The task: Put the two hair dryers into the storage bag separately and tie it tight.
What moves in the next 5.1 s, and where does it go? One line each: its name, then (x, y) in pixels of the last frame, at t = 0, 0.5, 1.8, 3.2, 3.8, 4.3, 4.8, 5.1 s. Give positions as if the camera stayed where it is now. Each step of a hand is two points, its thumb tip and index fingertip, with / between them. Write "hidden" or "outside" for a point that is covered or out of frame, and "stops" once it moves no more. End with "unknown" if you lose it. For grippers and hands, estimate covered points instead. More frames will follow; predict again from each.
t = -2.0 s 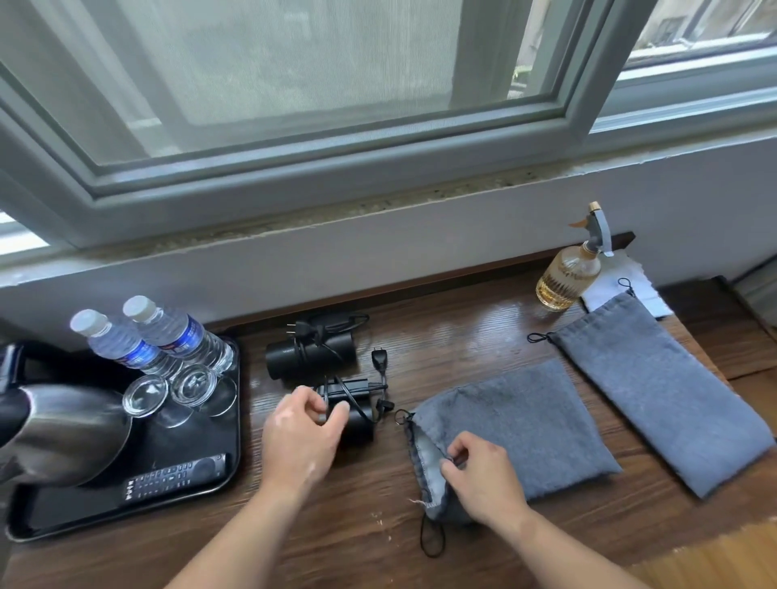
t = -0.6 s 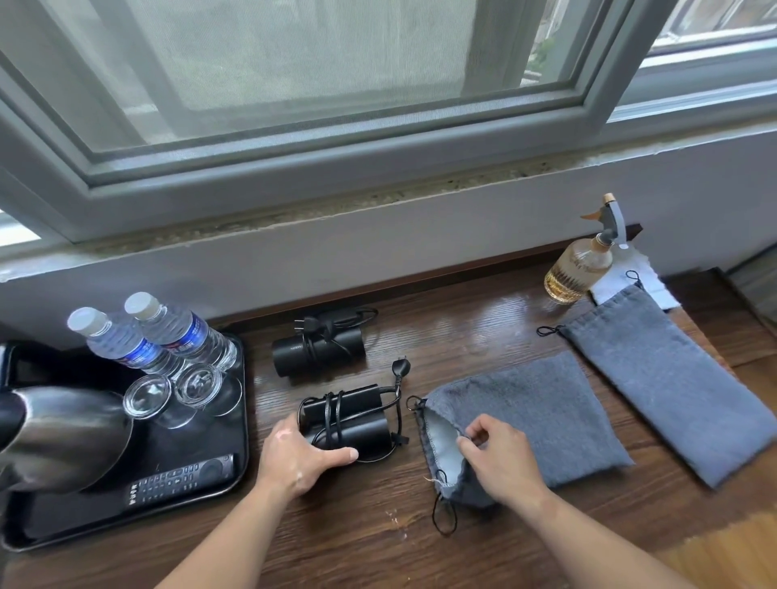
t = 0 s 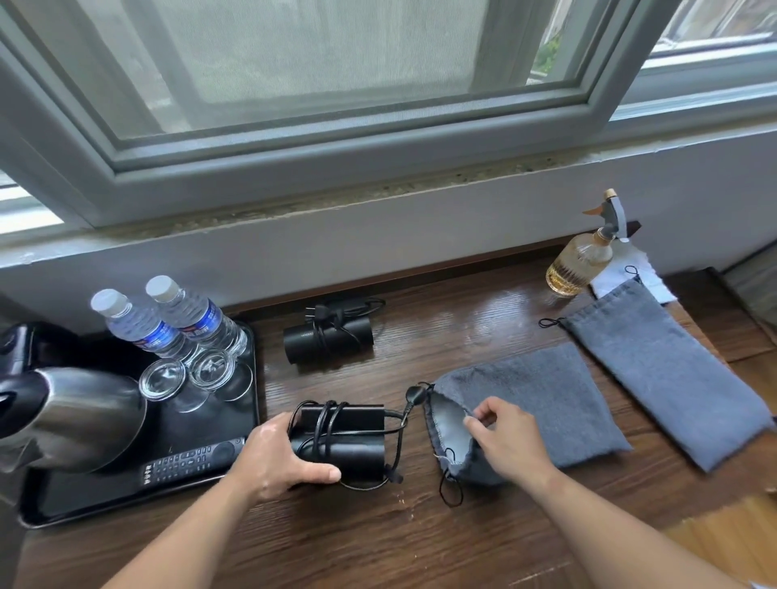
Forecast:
black folding hair dryer: (340, 442) (374, 431) (436, 423) (444, 428) (440, 431) (445, 438) stops
gray drawstring storage bag: (531, 407) (531, 409) (534, 399) (530, 380) (502, 364) (501, 369) (499, 373) (496, 374)
left hand: (341, 479)/(318, 424) (373, 458)/(358, 410) (466, 450)/(440, 428) (448, 468)/(433, 429) (468, 441)/(447, 417) (428, 460)/(419, 426) (410, 410)/(425, 392) (406, 403)/(420, 392)
right hand: (467, 419)/(478, 428) (470, 431)/(480, 435) (457, 421)/(463, 428) (467, 418)/(471, 421) (460, 438)/(462, 435) (475, 459)/(482, 444) (416, 481)/(507, 428) (435, 456)/(511, 428)

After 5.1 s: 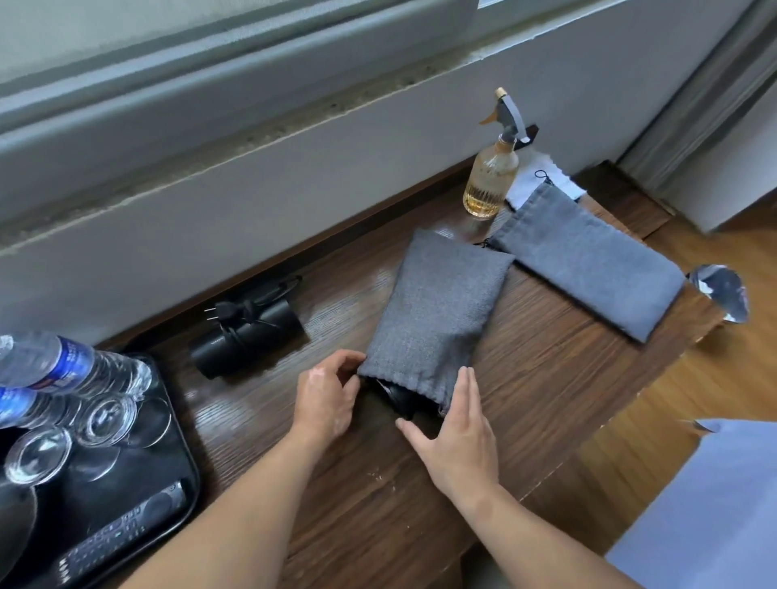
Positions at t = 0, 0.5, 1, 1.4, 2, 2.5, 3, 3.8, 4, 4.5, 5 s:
gray drawstring storage bag: (437, 316) (414, 315) (411, 314) (412, 316) (411, 323) (407, 343) stops
left hand: (354, 377)/(366, 360) (343, 389)/(356, 375) (350, 395)/(352, 390) (339, 385)/(347, 381) (334, 381)/(340, 378) (337, 435)/(347, 429) (324, 457)/(326, 457) (336, 466)/(327, 423) (373, 454)/(351, 421) (354, 438)/(351, 438) (353, 447)/(348, 457)
right hand: (398, 421)/(466, 365) (428, 399)/(464, 360) (450, 401)/(449, 379) (472, 390)/(462, 386) (482, 379)/(471, 386) (478, 420)/(465, 417) (465, 442)/(462, 414) (444, 474)/(479, 384) (399, 480)/(461, 382) (421, 438)/(447, 406) (445, 420)/(488, 428)

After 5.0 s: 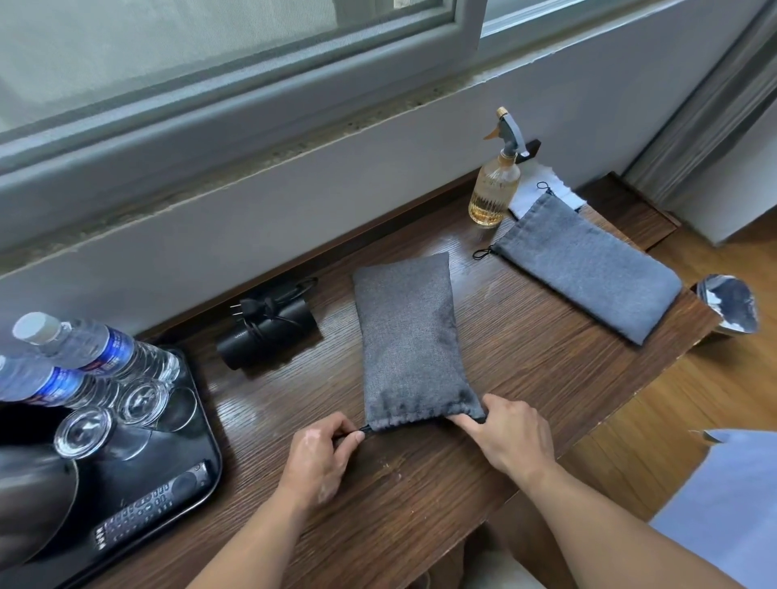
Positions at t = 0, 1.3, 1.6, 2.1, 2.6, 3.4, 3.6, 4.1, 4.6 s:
gray drawstring storage bag: (410, 341) (406, 340) (406, 339) (406, 340) (403, 338) (419, 312) (430, 284) (430, 273) (430, 273)
left hand: (363, 434)/(358, 442) (314, 437)/(316, 405) (411, 430)/(386, 409) (388, 426)/(380, 445) (360, 420)/(350, 440) (429, 350)/(395, 323) (452, 315)/(411, 299) (452, 253)/(418, 235) (516, 244)/(496, 231)
right hand: (448, 411)/(489, 421) (484, 412)/(501, 401) (459, 421)/(454, 372) (465, 413)/(482, 423) (479, 397)/(485, 410) (459, 365)/(455, 311) (475, 330)/(466, 285) (576, 295)/(570, 256) (635, 269)/(632, 247)

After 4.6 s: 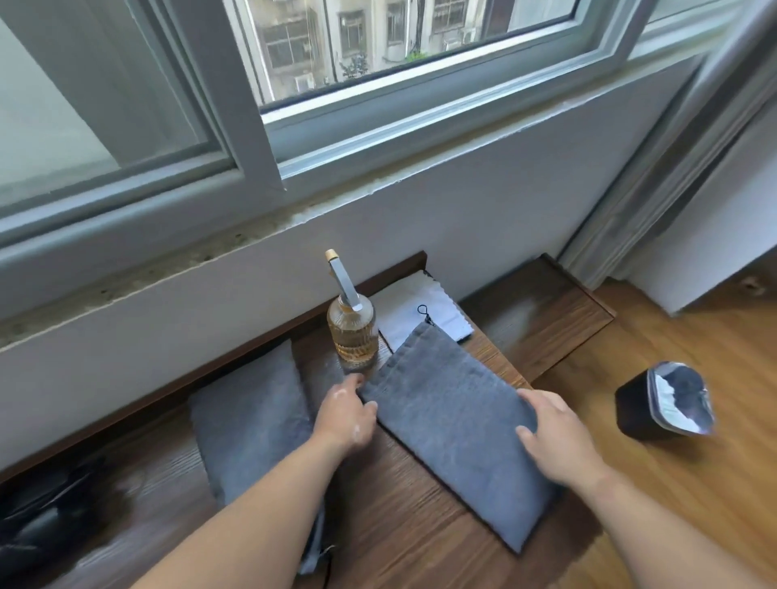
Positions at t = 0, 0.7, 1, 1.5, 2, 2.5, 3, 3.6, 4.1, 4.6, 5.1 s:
black folding hair dryer: (43, 516) (43, 516) (43, 516) (43, 516) (43, 516) (43, 516) (43, 519) (64, 518) (56, 556) outside outside
gray drawstring storage bag: (464, 431) (469, 447) (406, 508) outside outside outside outside outside outside outside outside
left hand: (371, 400)/(358, 374) (369, 431)/(367, 421) (284, 524)/(286, 499) outside outside outside outside outside outside outside outside
right hand: (519, 430)/(521, 393) (534, 417)/(532, 421) (491, 431)/(488, 436) outside outside outside outside outside outside outside outside

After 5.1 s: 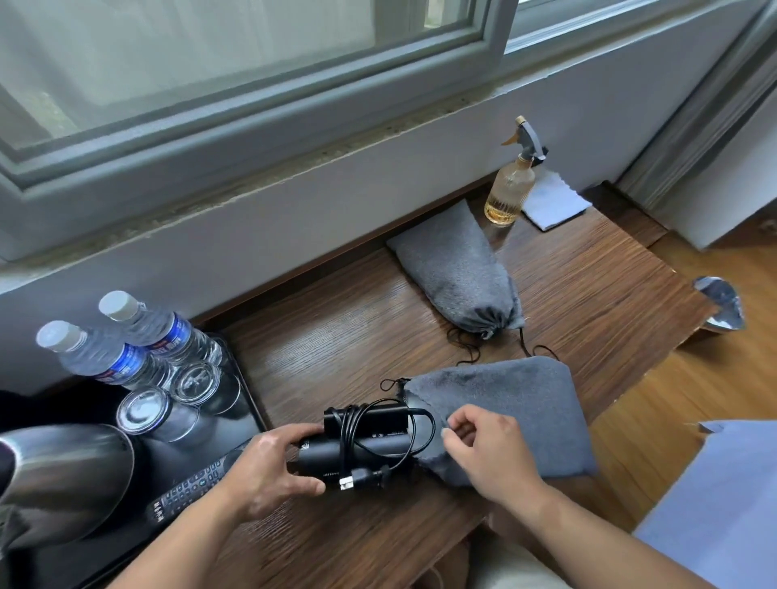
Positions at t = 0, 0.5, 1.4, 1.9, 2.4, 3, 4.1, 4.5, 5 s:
black folding hair dryer: (356, 444) (387, 434) (405, 441) (401, 431) (386, 428) hidden hidden hidden hidden
gray drawstring storage bag: (500, 415) (525, 420) (522, 411) (502, 399) (472, 388) (469, 389) (393, 397) (372, 386) (379, 385)
left hand: (329, 488)/(324, 418) (364, 475)/(352, 410) (404, 476)/(383, 419) (415, 461)/(391, 416) (413, 442)/(403, 417) (384, 432)/(382, 398) (324, 490)/(345, 442) (351, 507)/(360, 452) (355, 518)/(374, 484)
right hand: (444, 432)/(450, 439) (446, 439)/(454, 445) (444, 429)/(446, 431) (428, 430)/(430, 426) (412, 445)/(412, 439) (439, 453)/(439, 450) (405, 407)/(415, 382) (389, 393)/(386, 367) (463, 458)/(447, 435)

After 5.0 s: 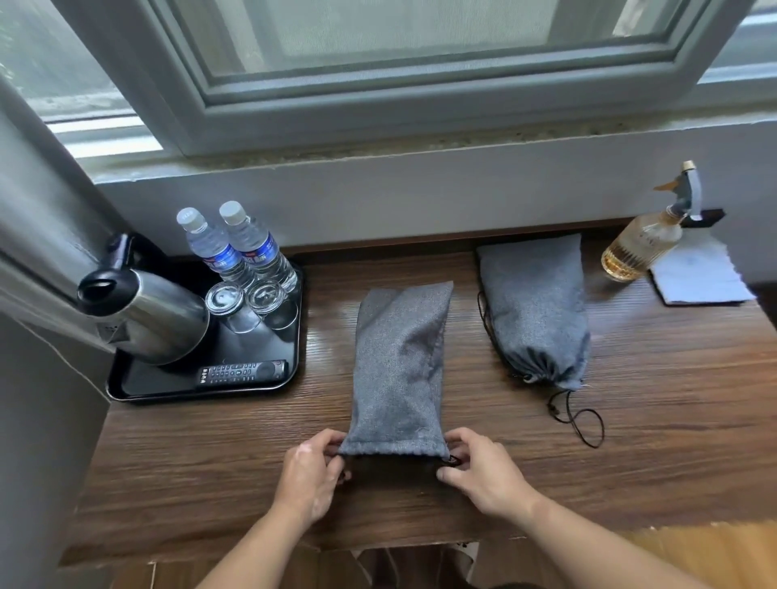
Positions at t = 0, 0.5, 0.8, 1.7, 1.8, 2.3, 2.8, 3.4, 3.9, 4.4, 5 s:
gray drawstring storage bag: (398, 370) (400, 368) (400, 369) (398, 370) (397, 370) (396, 370) (395, 375) (394, 375) (395, 375) (395, 375) (395, 353)
left hand: (327, 467)/(354, 450) (328, 462)/(325, 459) (307, 458)/(304, 456) (286, 465)/(287, 455) (300, 468)/(303, 438) (377, 470)/(368, 462) (354, 461)/(348, 463) (346, 467)/(341, 470) (397, 480)/(374, 464) (394, 472)/(381, 466) (388, 423)/(384, 408)
right hand: (442, 478)/(438, 449) (472, 459)/(472, 457) (510, 455)/(512, 455) (536, 452)/(539, 444) (520, 467)/(517, 431) (438, 460)/(443, 462) (460, 452)/(464, 452) (465, 453)/(473, 455) (443, 472)/(458, 454) (431, 468)/(442, 439) (428, 421)/(421, 390)

